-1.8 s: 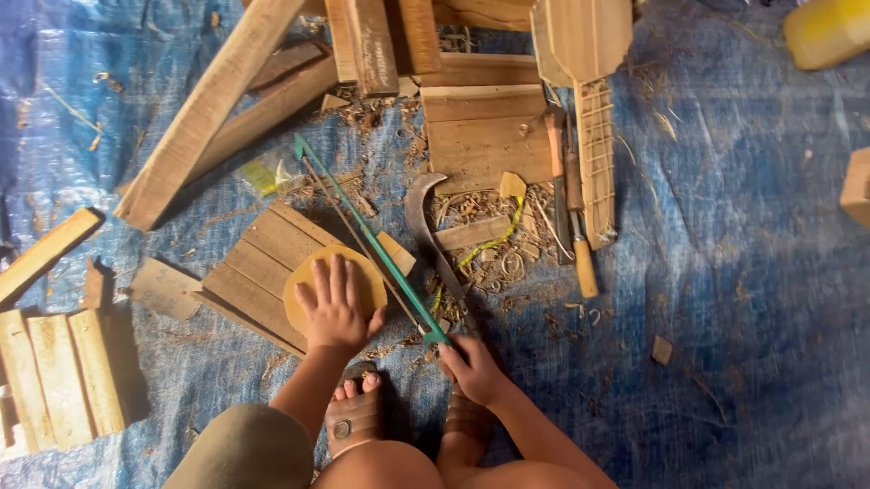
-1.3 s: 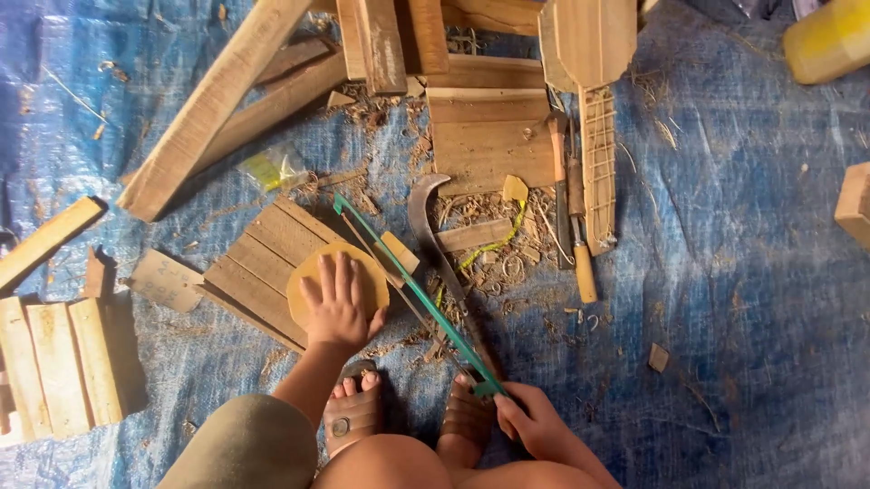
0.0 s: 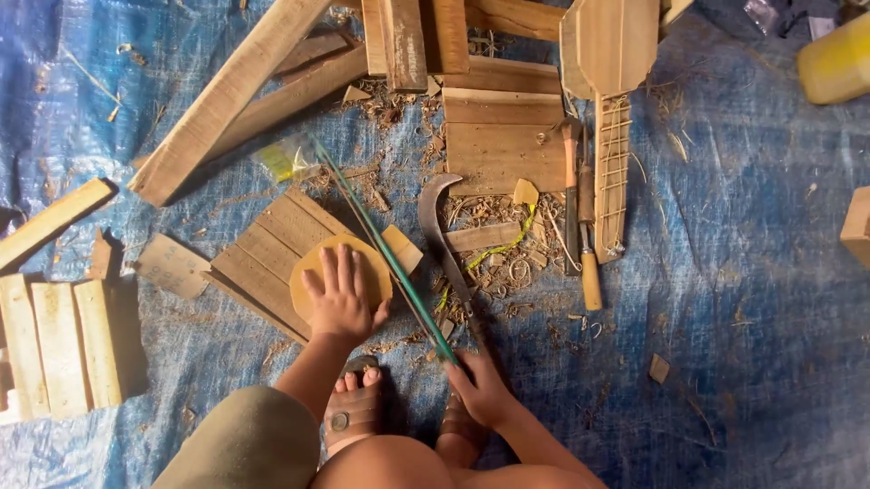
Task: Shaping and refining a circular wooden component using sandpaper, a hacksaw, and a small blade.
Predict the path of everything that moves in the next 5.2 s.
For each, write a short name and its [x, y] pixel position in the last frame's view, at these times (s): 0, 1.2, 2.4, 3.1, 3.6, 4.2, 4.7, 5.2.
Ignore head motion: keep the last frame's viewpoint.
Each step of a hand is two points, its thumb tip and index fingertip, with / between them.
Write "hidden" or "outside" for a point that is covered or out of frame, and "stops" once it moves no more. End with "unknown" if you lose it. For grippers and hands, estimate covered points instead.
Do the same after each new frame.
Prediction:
green-framed hacksaw: [390, 264] [431, 295] [414, 285] [479, 280] [486, 289] [484, 291] [482, 284] [486, 282]
round wooden piece with a square tab: [348, 280] [354, 279] [339, 270] [361, 260] [363, 260] [351, 246] [347, 243] [350, 276]
left hand: [389, 296]/[356, 252] [394, 298]/[360, 254] [326, 269]/[287, 258] [342, 282]/[346, 271] [342, 287]/[341, 268] [339, 264]/[331, 260] [334, 253]/[324, 253] [368, 308]/[369, 275]
right hand: [446, 368]/[440, 374] [497, 393]/[498, 415] [478, 393]/[469, 394] [518, 394]/[508, 398] [532, 395]/[522, 400] [532, 397]/[519, 401] [530, 400]/[518, 408] [540, 394]/[523, 404]

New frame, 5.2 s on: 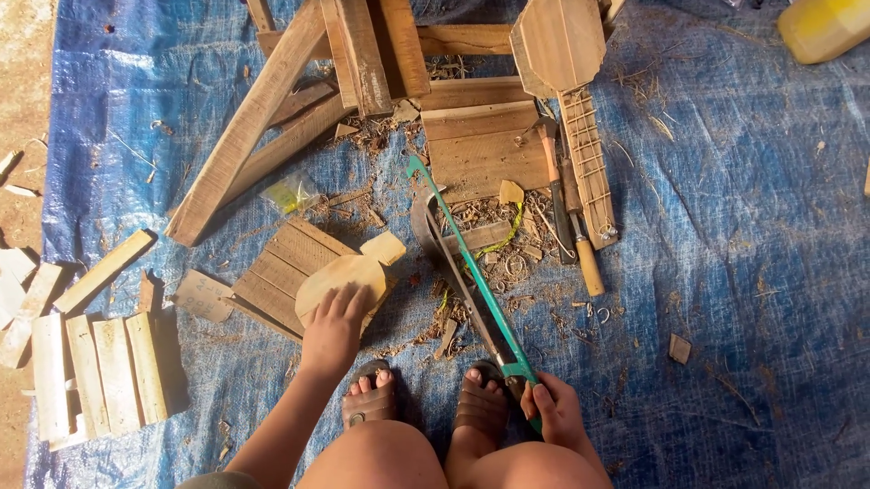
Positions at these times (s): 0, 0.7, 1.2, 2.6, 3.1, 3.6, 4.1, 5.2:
green-framed hacksaw: [474, 283] [479, 286] [392, 266] [431, 325] [429, 313] [428, 320] [345, 257] [356, 258]
left hand: [364, 315]/[363, 286] [363, 342]/[369, 312] [385, 323]/[334, 277] [384, 325]/[337, 283] stops
right hand: [537, 384]/[525, 398] [534, 388]/[528, 405] [468, 357]/[469, 368] [510, 407]/[522, 436] [520, 381]/[530, 412] [502, 412]/[507, 434] [410, 317]/[426, 346] [430, 325]/[434, 337]

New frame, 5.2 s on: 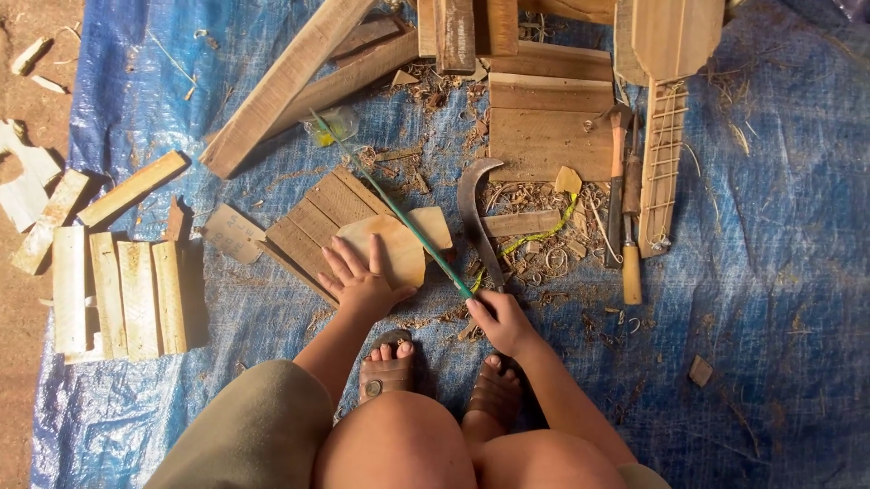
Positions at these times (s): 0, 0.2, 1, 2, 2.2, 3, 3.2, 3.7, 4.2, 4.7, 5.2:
green-framed hacksaw: [402, 219] [423, 237] [402, 214] [421, 232] [428, 235] [419, 236] [420, 235] [449, 267] [470, 279] [462, 282] [405, 206]
right hand: [470, 305]/[471, 318] [490, 331]/[485, 342] [465, 298]/[474, 326] [487, 323]/[490, 355] [487, 328]/[487, 359] [478, 327]/[484, 359] [478, 326]/[485, 359] [520, 360]/[519, 384] [556, 362]/[564, 393] [537, 377]/[541, 402] [457, 288]/[466, 320]

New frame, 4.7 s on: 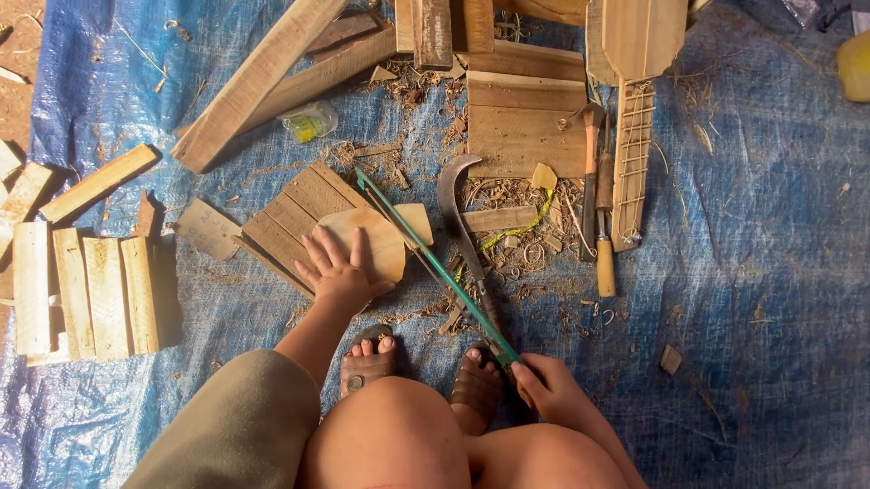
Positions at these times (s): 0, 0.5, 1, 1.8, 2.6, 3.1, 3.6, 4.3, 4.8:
green-framed hacksaw: [440, 277] [381, 202] [433, 279] [385, 207] [443, 286] [410, 247] [443, 285] [446, 276] [409, 223]
round wooden piece with a square tab: [367, 244] [366, 247] [367, 245] [365, 242] [361, 240] [356, 236] [382, 262] [385, 263] [387, 257]
left hand: [394, 287]/[359, 230] [391, 287]/[356, 230] [393, 284]/[358, 231] [393, 283]/[357, 229] [391, 277]/[352, 225] [390, 276]/[353, 226] [409, 299]/[382, 249] [408, 306]/[386, 250] [407, 301]/[383, 244]
right hand: [516, 367]/[520, 391] [435, 282]/[445, 314] [493, 379]/[488, 394] [440, 295]/[444, 313] [516, 379]/[518, 402] [469, 322]/[477, 344] [502, 378]/[496, 385] [509, 368]/[511, 388] [460, 302]/[472, 337]

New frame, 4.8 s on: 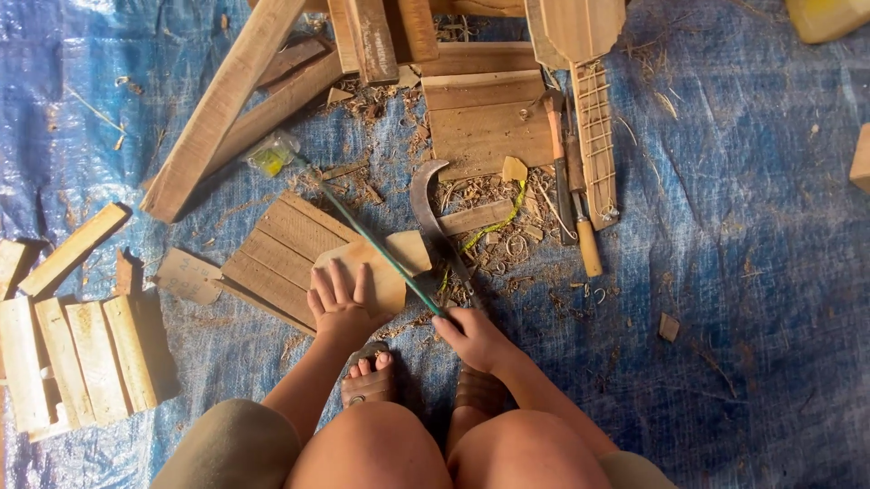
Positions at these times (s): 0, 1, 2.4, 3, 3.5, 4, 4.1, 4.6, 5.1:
green-framed hacksaw: [374, 243] [452, 279] [397, 245] [429, 281] [426, 279] [383, 238] [381, 227] [455, 308] [396, 243]
right hand: [436, 313]/[453, 346] [529, 349]/[536, 377] [461, 330]/[462, 340] [498, 359]/[492, 370] [490, 356]/[497, 390] [455, 306]/[474, 346] [439, 300]/[454, 332] [531, 396]/[534, 415] [456, 325]/[461, 343]

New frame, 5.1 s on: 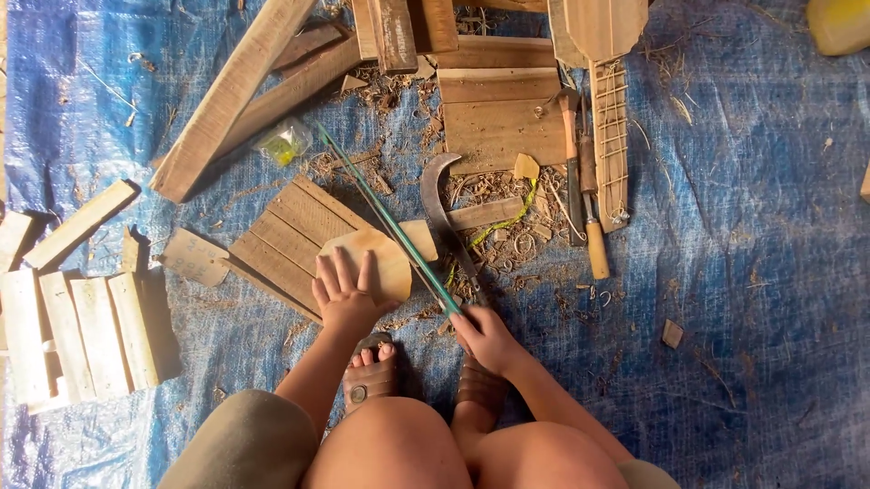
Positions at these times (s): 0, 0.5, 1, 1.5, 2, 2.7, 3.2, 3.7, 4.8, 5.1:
green-framed hacksaw: [396, 231] [452, 290] [444, 284] [407, 282] [412, 255] [457, 305] [379, 227] [453, 303] [405, 265] [375, 239]
round wooden piece with a square tab: [371, 266] [371, 264] [372, 264] [368, 261] [367, 263] [369, 260] [365, 260] [363, 262] [355, 261] [353, 262]
right hand: [453, 318]/[458, 335] [534, 370]/[542, 396] [529, 371]/[531, 391] [468, 377]/[471, 384] [471, 322]/[491, 345] [527, 396]/[544, 417] [428, 297]/[439, 312] [525, 395]/[538, 415] [463, 335]/[480, 363] [433, 317]/[441, 329]

